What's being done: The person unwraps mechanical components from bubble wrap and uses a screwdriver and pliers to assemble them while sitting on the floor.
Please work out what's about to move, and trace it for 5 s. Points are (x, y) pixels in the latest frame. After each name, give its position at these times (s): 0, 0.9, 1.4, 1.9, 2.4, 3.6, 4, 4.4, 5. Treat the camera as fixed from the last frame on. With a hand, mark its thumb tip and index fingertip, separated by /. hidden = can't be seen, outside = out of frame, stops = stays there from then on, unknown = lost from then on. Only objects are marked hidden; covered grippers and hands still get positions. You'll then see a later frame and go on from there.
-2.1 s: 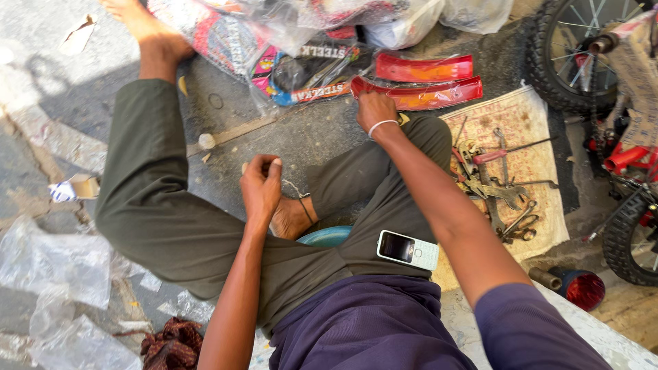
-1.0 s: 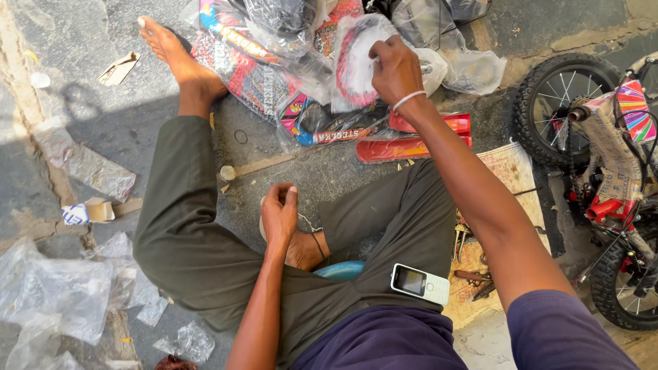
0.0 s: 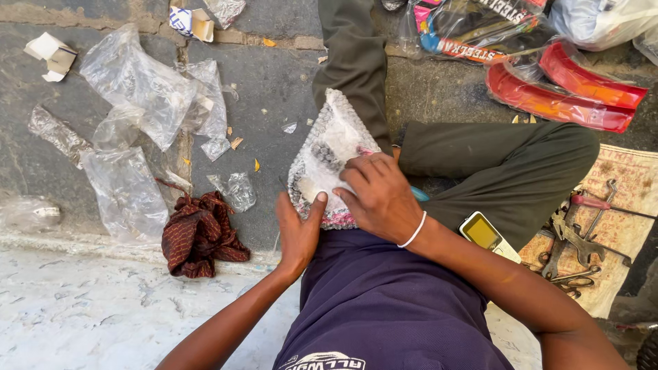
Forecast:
bubble-wrapped bicycle seat with black post: (329, 159) (342, 168) (343, 164) (344, 158) (341, 163) (347, 175) (357, 177) stops
left hand: (322, 193)/(298, 189) (325, 153)/(308, 119) (324, 155)/(321, 152) (342, 173)/(339, 170) (355, 176)/(329, 126) (347, 160)/(353, 146) (357, 161)/(347, 150) (352, 188)/(343, 176) (344, 178)/(338, 181)
right hand: (339, 191)/(344, 174) (364, 184)/(355, 167) (361, 183)/(356, 170) (354, 176)/(360, 158) (365, 169)/(361, 151) (357, 199)/(359, 177) (366, 208)/(364, 202) (377, 203)/(370, 194) (363, 190)/(371, 186)

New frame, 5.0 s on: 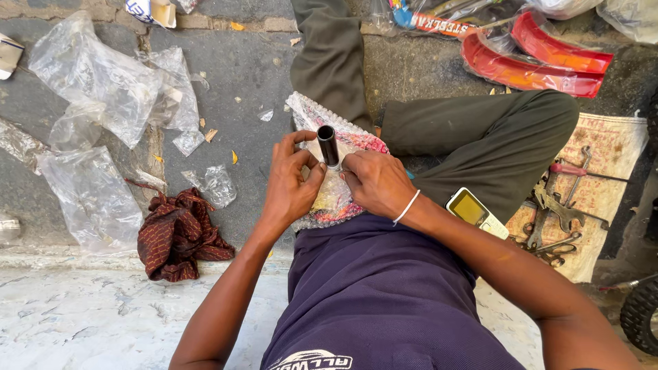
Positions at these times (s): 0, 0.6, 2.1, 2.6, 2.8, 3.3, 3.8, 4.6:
bubble-wrapped bicycle seat with black post: (331, 164) (328, 163) (337, 163) (334, 163) (334, 161) (338, 161) (320, 171) (347, 174)
left hand: (323, 166)/(316, 170) (314, 157)/(320, 138) (323, 182)/(313, 158) (327, 180)/(320, 154) (327, 180)/(322, 153) (334, 178)/(314, 155) (323, 176)/(301, 157) (340, 184)/(328, 162)
right hand: (343, 177)/(351, 172) (344, 176)/(348, 167) (356, 194)/(346, 162) (360, 199)/(344, 168) (361, 202)/(342, 169) (357, 206)/(337, 178) (613, 200)/(617, 197) (531, 212)/(528, 210)

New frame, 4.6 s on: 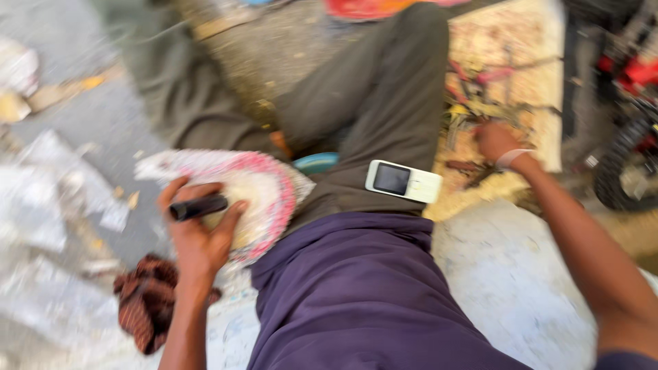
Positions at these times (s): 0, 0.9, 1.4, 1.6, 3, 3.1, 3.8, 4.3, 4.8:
bubble-wrapped bicycle seat with black post: (234, 200) (208, 210) (127, 245) (127, 245) (226, 197) (230, 196) (231, 196) (236, 200) (238, 201)
red-handled screwdriver: hidden (296, 213) (256, 246) (294, 218) (273, 198) (274, 201) (275, 209) (277, 209) (278, 217)
left hand: (243, 207)/(218, 192) (241, 212)/(204, 195) (178, 257)/(213, 242) (53, 298)/(71, 254) (220, 209)/(183, 173) (230, 209)/(203, 180) (242, 207)/(205, 186) (243, 208)/(221, 201) (240, 211)/(222, 198)
right hand: (470, 136)/(469, 134) (299, 225)/(292, 202) (284, 255)/(279, 234) (293, 238)/(285, 211) (279, 211)/(272, 193) (285, 216)/(275, 198) (291, 227)/(277, 207) (288, 223)/(279, 205) (295, 231)/(279, 213)

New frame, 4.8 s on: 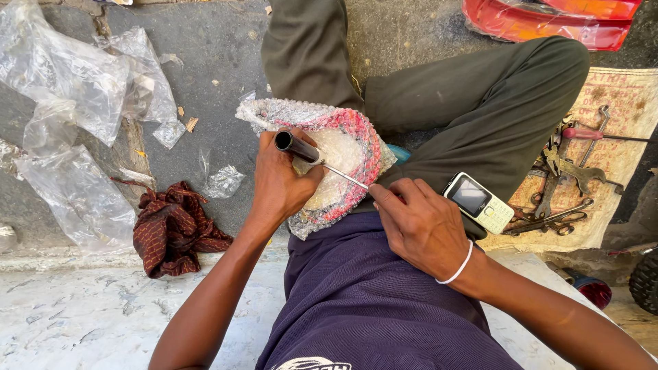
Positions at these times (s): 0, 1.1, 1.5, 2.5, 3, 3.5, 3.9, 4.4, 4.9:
red-handled screwdriver: (368, 189) (373, 192) (379, 207) (381, 210) (381, 211) (372, 208) (381, 222) (369, 208) (376, 216)
left hand: (321, 169)/(310, 151) (323, 165)/(304, 150) (325, 172)/(303, 160) (326, 177)/(305, 163) (324, 176)/(302, 168) (327, 182)/(306, 170) (325, 177)/(304, 168) (324, 182)/(307, 171) (325, 175)/(302, 166)
right hand: (379, 209)/(372, 186) (367, 205)/(371, 189) (376, 205)/(369, 202) (378, 225)/(379, 204) (380, 218)/(374, 212) (380, 226)/(379, 202) (379, 221)/(369, 220) (384, 232)/(374, 203) (382, 219)/(374, 208)

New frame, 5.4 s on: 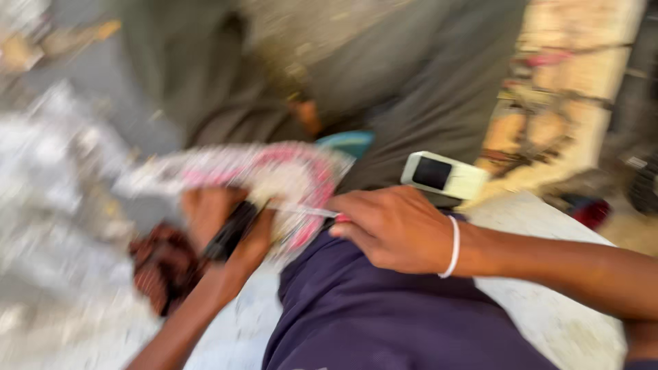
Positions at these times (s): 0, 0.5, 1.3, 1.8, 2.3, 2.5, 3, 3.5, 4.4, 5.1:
bubble-wrapped bicycle seat with black post: (267, 190) (237, 195) (233, 192) (232, 191) (231, 189) (231, 189) (240, 187) (247, 191) (217, 227) (217, 227)
red-handled screwdriver: (337, 216) hidden hidden hidden hidden hidden hidden (551, 105) hidden (337, 256)
small silver spanner: hidden hidden (509, 29) (509, 29) (509, 29) (509, 29) (509, 29) (615, 32) (322, 199) (288, 255)
large flat open-ended wrench: (558, 90) (558, 90) (618, 74) outside outside outside outside outside hidden hidden
red-handled pliers: hidden (529, 55) (529, 55) (529, 55) (540, 98) (532, 139) stops
left hand: (277, 201)/(248, 195) (251, 201)/(219, 194) (241, 189)/(211, 184) unknown
right hand: (333, 236)/(328, 216) (627, 67)/(618, 88) (499, 77)/(522, 65) (576, 94)/(573, 102) (541, 103)/(544, 104) (544, 81)/(547, 74) (501, 74)/(513, 77) (567, 52)/(567, 54) (357, 203)/(338, 186) (342, 225)/(337, 207)

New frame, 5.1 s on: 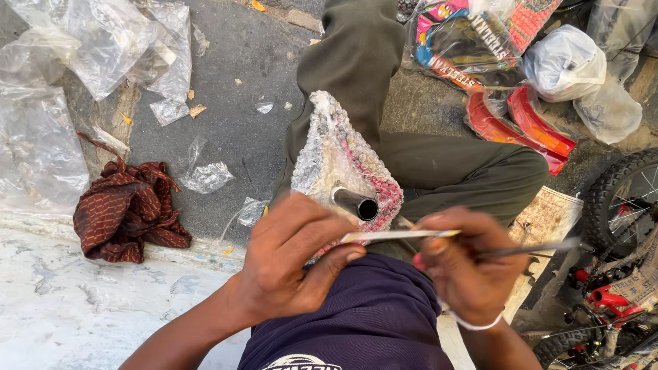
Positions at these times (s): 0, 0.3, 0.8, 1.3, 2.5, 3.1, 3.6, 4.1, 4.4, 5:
bubble-wrapped bicycle seat with black post: (341, 175) (345, 188) (345, 174) (329, 171) (353, 204) (353, 208) (354, 206) (352, 202) (353, 205) (357, 207)
red-handled screwdriver: (419, 259) (459, 227) hidden hidden (397, 271) (389, 261) (392, 259) stops
small silver spanner: (401, 235) (433, 199) (378, 191) (361, 195) (327, 203) (321, 205) (315, 204) (321, 203) (316, 203) (319, 211)
left hand: (359, 254)/(351, 224) (341, 220)/(334, 176) (335, 217)/(332, 170) (348, 231)/(340, 181) (353, 221)/(348, 198) (354, 213)/(343, 199) (359, 216)/(342, 199) (355, 211)/(344, 199) (358, 215)/(340, 198) (360, 216)/(345, 207)
right hand: (443, 237)/(444, 222) (475, 199)/(470, 190) (406, 193)/(401, 184) (370, 210)/(357, 189) (393, 282)/(395, 259) (386, 273)/(391, 253) (391, 269)/(392, 251) (393, 261)/(383, 248) (393, 266)/(385, 253) (392, 274)/(394, 249)

